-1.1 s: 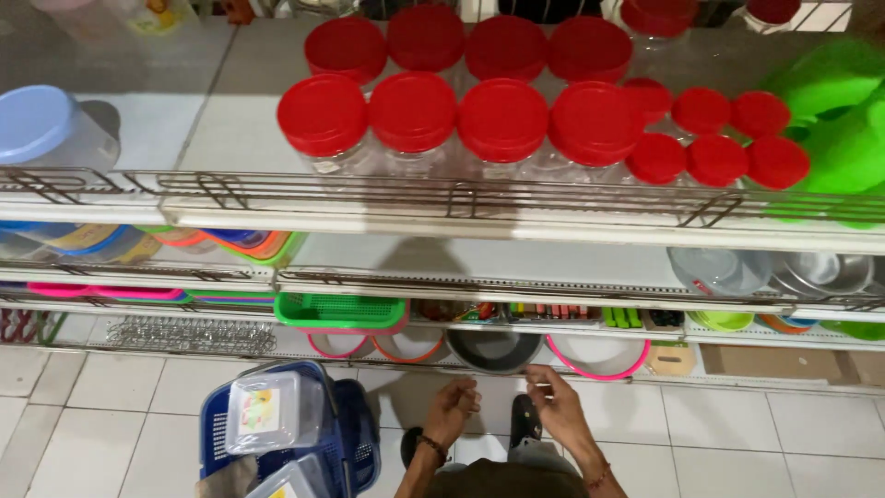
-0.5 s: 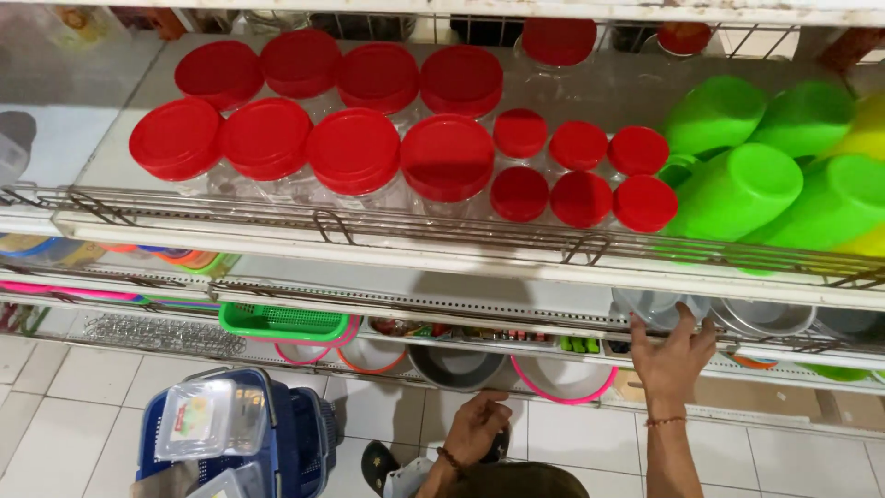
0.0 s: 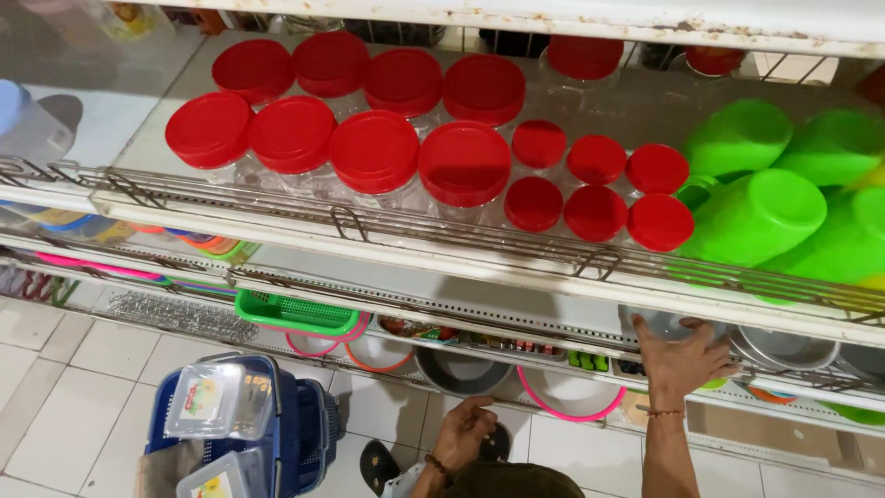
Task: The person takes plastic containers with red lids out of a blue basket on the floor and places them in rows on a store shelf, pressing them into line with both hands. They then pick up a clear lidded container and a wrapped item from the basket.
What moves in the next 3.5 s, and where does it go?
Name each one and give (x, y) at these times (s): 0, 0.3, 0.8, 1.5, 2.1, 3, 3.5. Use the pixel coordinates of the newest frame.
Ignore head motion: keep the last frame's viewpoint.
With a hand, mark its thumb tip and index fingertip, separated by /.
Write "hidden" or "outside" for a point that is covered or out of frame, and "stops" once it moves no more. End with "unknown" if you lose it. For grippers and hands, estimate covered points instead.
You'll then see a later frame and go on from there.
clear round lidded plastic container: (671, 328) (647, 334) (370, 392) outside outside outside outside
flat brown plastic-wrapped packet: (166, 470) (166, 470) (166, 470) (166, 470) (166, 470) (135, 483) (115, 491)
left hand: (491, 418)/(492, 403) (481, 420)/(482, 404) (360, 416)/(369, 389) outside outside unknown
right hand: (634, 322)/(684, 328) (622, 333)/(674, 341) (383, 440)/(418, 395) outside/(231, 456) outside/(251, 459) outside/(280, 469) outside/(270, 476)

